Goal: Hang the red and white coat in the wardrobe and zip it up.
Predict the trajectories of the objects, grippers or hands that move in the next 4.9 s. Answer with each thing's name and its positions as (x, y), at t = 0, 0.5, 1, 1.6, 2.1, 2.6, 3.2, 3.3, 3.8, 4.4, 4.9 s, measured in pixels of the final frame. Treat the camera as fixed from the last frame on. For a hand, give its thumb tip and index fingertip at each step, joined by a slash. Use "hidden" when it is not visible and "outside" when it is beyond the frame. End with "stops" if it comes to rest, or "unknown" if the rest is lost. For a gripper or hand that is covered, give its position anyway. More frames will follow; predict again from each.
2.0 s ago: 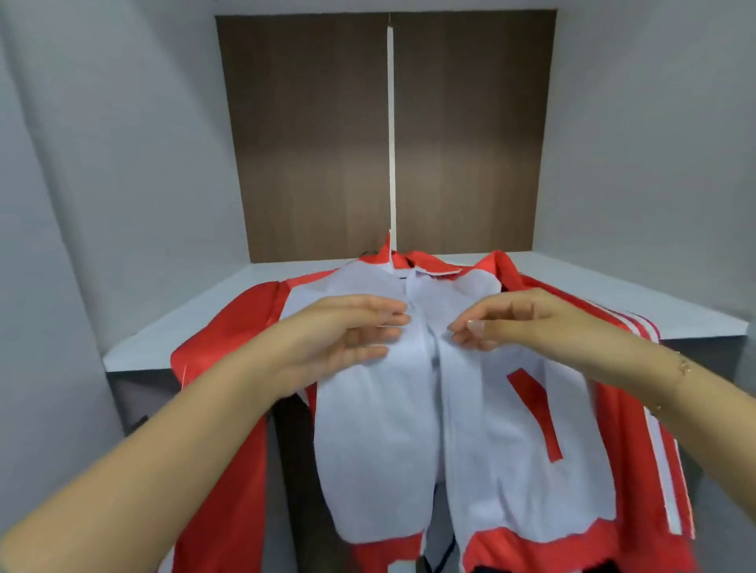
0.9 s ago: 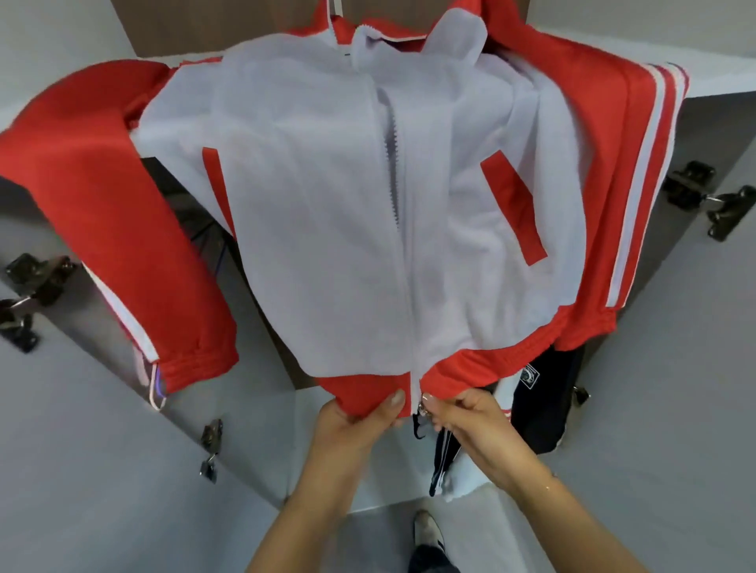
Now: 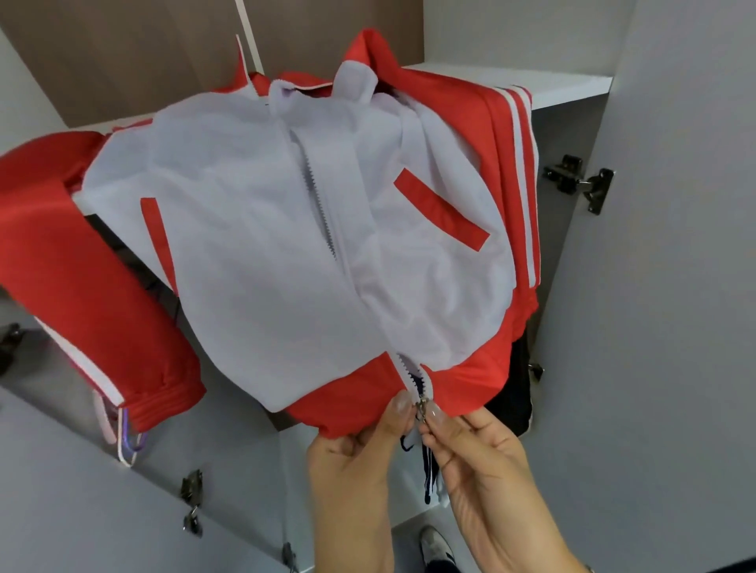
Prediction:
red and white zip jacket: (337, 248) (334, 249) (320, 250) (306, 260) (280, 241) (285, 257) (298, 214) (300, 204) (300, 165) (307, 168) (290, 178)
left hand: (420, 397)/(390, 370) (412, 407)/(397, 383) (390, 426)/(381, 413) (368, 434)/(362, 436) (335, 311)/(311, 300) (312, 322)/(292, 340) (267, 132)/(253, 161) (268, 139)/(254, 166) (277, 112)/(243, 116) (279, 115)/(244, 120) (219, 61)/(221, 69)
right hand: (424, 425)/(416, 390) (422, 424)/(414, 399) (398, 440)/(391, 469) (372, 341)/(366, 365) (320, 255)/(316, 283) (273, 63)/(266, 61) (253, 53)/(247, 51) (252, 16)/(241, 5) (257, 21)/(243, 7) outside/(271, 21) (272, 75)/(307, 88)

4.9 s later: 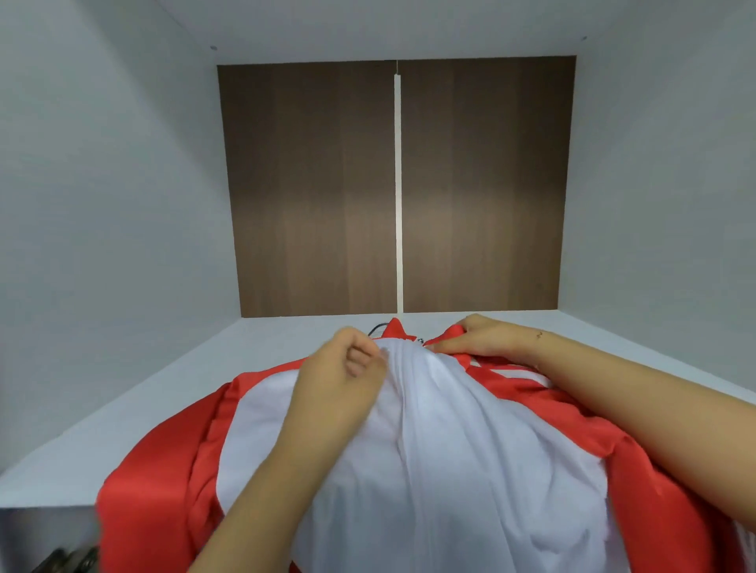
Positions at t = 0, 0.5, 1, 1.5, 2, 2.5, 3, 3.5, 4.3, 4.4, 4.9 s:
red and white zip jacket: (413, 461) outside outside outside outside outside outside outside outside outside outside
purple wire hanger: (379, 327) (442, 348) (415, 571) outside outside outside outside outside (462, 492) (465, 500) (474, 542)
left hand: (380, 354)/(381, 364) (329, 449)/(318, 488) outside outside unknown
right hand: (419, 346)/(449, 357) (530, 420)/(533, 482) outside outside outside outside outside outside outside/(463, 563) outside/(476, 570) outside

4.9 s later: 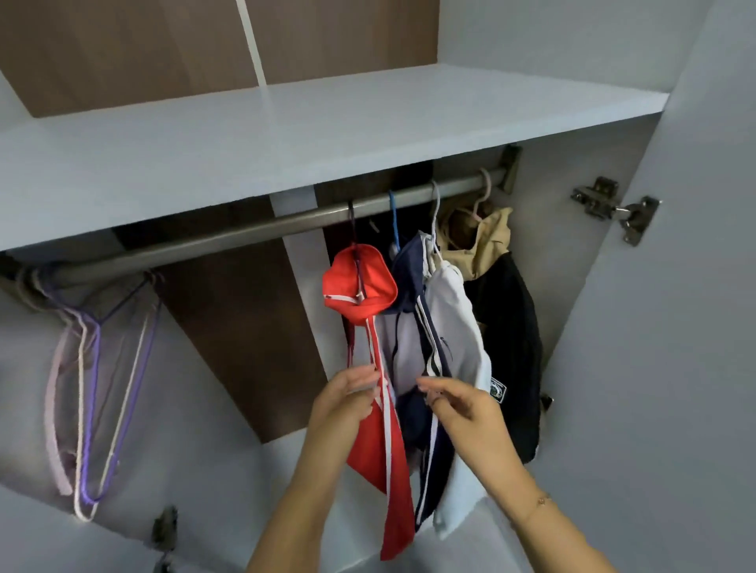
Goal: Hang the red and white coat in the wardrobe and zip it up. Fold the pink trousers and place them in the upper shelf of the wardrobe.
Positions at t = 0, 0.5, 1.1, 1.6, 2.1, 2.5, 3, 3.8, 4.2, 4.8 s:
left hand: (378, 392)/(382, 371) outside unknown
right hand: (436, 399)/(415, 383) outside unknown

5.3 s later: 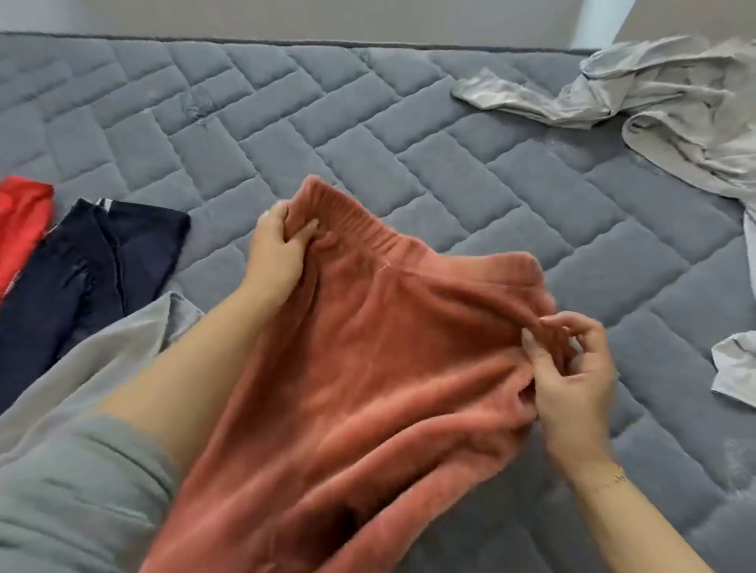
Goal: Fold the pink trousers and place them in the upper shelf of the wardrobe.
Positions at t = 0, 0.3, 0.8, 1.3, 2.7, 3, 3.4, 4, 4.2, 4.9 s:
pink fleece trousers: (354, 431) (364, 368) (297, 383) (218, 488) outside outside outside (313, 446) (314, 454) (219, 472)
left hand: (314, 216)/(315, 208) (355, 191)/(357, 139) (422, 289)/(415, 251) outside unknown
right hand: (522, 330)/(541, 320) (518, 302)/(535, 297) (496, 314)/(526, 295) (396, 529)/(408, 484) outside outside outside (510, 324)/(515, 332) (549, 333)/(565, 333) (267, 528)/(261, 453)

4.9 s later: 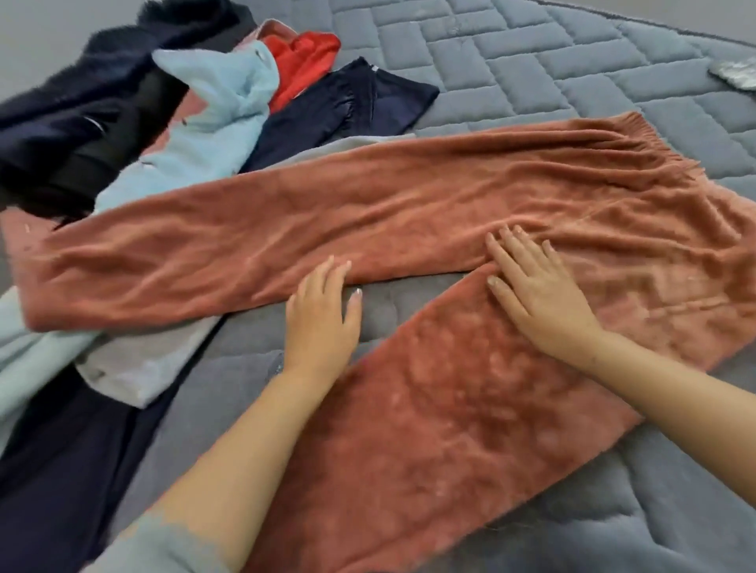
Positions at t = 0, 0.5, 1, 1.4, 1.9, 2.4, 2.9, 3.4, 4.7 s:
pink fleece trousers: (437, 248) (366, 230) (395, 366) (408, 390) (438, 460) (441, 476) (469, 439) (471, 366) (521, 362)
left hand: (354, 293)/(346, 262) (189, 214)/(162, 198) (237, 519)/(241, 485) (161, 534)/(143, 565) outside outside outside/(293, 535) (607, 388)/(591, 318) (501, 294)/(468, 289)
right hand: (493, 276)/(489, 238) (317, 311)/(317, 279) (392, 351)/(387, 355) (408, 338)/(412, 339) (501, 456)/(489, 454) (467, 515)/(465, 516) (555, 428)/(541, 413) (708, 243)/(688, 239) (719, 294)/(721, 271)

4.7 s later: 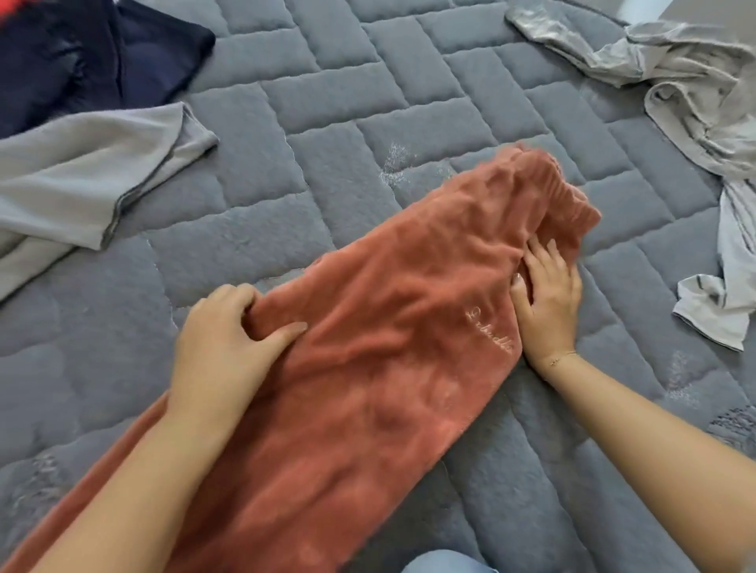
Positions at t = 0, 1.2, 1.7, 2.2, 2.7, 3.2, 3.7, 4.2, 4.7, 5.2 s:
pink fleece trousers: (343, 390) (374, 326) (397, 329) (381, 312) (215, 414) (200, 521) outside outside outside outside
left hand: (306, 322)/(262, 328) (330, 252)/(312, 244) (402, 341)/(397, 317) (339, 316)/(357, 307) (167, 351)/(174, 342) (184, 433)/(160, 413) outside outside outside outside
right hand: (515, 273)/(519, 244) (477, 191)/(488, 158) (506, 190)/(535, 151) (514, 183)/(471, 184) (309, 322)/(272, 313) (329, 299)/(318, 257) outside/(44, 501) outside/(44, 491) outside outside

